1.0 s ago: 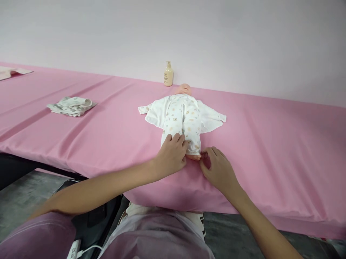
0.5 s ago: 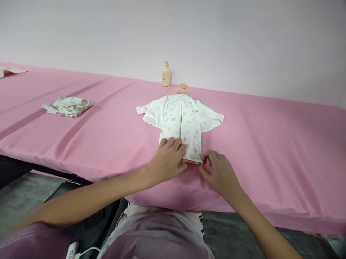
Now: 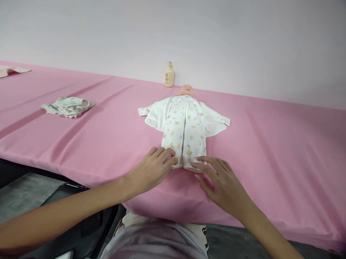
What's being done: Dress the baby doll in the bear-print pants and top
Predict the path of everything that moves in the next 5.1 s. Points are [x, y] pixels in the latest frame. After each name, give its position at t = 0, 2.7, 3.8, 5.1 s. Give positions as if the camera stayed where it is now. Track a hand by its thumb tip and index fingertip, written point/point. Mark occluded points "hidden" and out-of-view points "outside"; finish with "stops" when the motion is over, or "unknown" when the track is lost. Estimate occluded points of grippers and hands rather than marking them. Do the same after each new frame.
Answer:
left hand: [170, 164]/[174, 164] [182, 97]/[183, 105] [183, 101]/[187, 98] [180, 139]/[177, 143]
right hand: [201, 175]/[195, 165] [198, 103]/[195, 109] [189, 99]/[185, 96] [183, 147]/[199, 146]

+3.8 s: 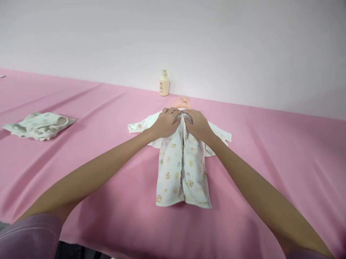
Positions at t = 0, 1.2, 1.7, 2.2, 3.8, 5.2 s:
baby doll: [183, 131] [181, 136] [183, 133] [181, 141] hidden hidden
bear-print baby pants: [183, 160] [179, 158] [186, 149] [181, 165] hidden hidden
left hand: [179, 118]/[182, 113] [175, 180]/[171, 179] [177, 159]/[177, 151] [173, 187]/[169, 186] unknown
right hand: [185, 116]/[181, 111] [180, 181]/[198, 176] [199, 158]/[197, 156] unknown

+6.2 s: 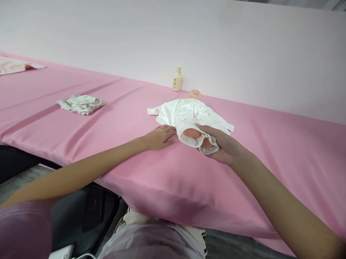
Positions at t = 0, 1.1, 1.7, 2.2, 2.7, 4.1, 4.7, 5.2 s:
bear-print baby pants: [194, 125] [190, 143] stops
bear-print baby top: [188, 114] [188, 114] [193, 117] [195, 110] [193, 118] [192, 118] stops
left hand: [175, 141]/[178, 135] [163, 131]/[163, 127] [162, 120]/[157, 120] [190, 125]/[188, 122] [183, 98]/[175, 105] [190, 95]/[189, 97] [186, 98]/[183, 105] [190, 99]/[188, 106]
right hand: [195, 125]/[202, 130] [222, 143]/[220, 151] [225, 132]/[230, 137] [197, 128]/[203, 129] [208, 104]/[211, 114] [198, 101]/[196, 100] [206, 104]/[204, 112] [199, 101]/[196, 107]

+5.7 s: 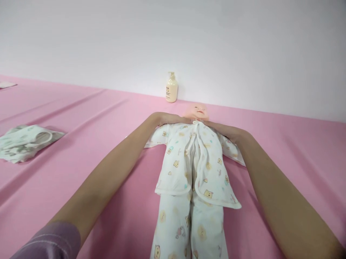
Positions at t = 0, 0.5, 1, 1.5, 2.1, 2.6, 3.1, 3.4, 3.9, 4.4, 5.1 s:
baby doll: [194, 155] [193, 155] [192, 165] stops
bear-print baby pants: [191, 217] [191, 217] [191, 217] [191, 217] [191, 217] [191, 217] [191, 217] [191, 217] [187, 225] [188, 245] [188, 245]
bear-print baby top: [194, 158] [194, 158] [195, 171] [193, 164] [192, 167] [191, 152] [192, 167] [194, 200] [194, 200] [192, 177] [196, 176]
left hand: [192, 125]/[191, 128] [192, 123]/[187, 128] [177, 195]/[177, 173] [161, 188]/[155, 186] [125, 163]/[129, 150] [126, 145]/[131, 136] [124, 153]/[131, 143] outside outside [185, 189]/[178, 182] [185, 162]/[182, 163]
right hand: [200, 122]/[196, 129] [202, 119]/[196, 130] [223, 202]/[217, 177] [229, 196]/[237, 207] [273, 193]/[270, 187] [265, 174]/[259, 162] [273, 181]/[268, 165] outside outside [196, 189]/[211, 195] [200, 166]/[214, 177]

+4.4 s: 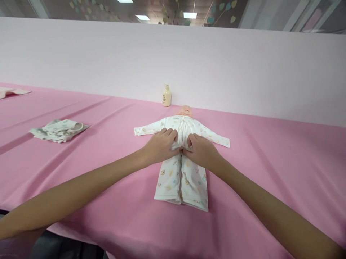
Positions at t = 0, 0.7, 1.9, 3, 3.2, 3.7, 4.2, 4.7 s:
left hand: [179, 146]/[175, 142] [179, 130]/[177, 132] [186, 127]/[185, 130] [189, 129]/[185, 130] [189, 130]/[184, 130] [186, 132]/[183, 130] [186, 131]/[182, 129] [189, 131]/[181, 128]
right hand: [185, 148]/[193, 147] [187, 133]/[194, 139] [189, 130]/[194, 133] [185, 133]/[189, 130] [185, 133]/[189, 130] [182, 132]/[188, 131] [181, 132]/[188, 131] [184, 133]/[186, 131]

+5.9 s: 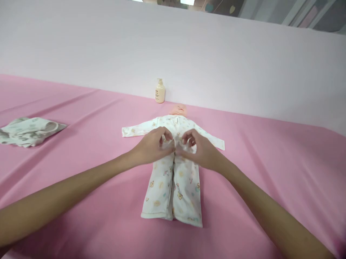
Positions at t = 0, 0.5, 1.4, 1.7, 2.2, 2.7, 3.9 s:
left hand: [174, 148]/[170, 139] [172, 150]/[171, 151] [178, 122]/[175, 124] [182, 125]/[178, 126] [182, 125]/[177, 125] [182, 124]/[178, 125] [181, 121]/[175, 126]
right hand: [177, 151]/[184, 140] [187, 147]/[187, 150] [173, 127]/[185, 127] [181, 124]/[186, 127] [182, 124]/[185, 127] [182, 126]/[181, 125] [178, 122]/[179, 122]

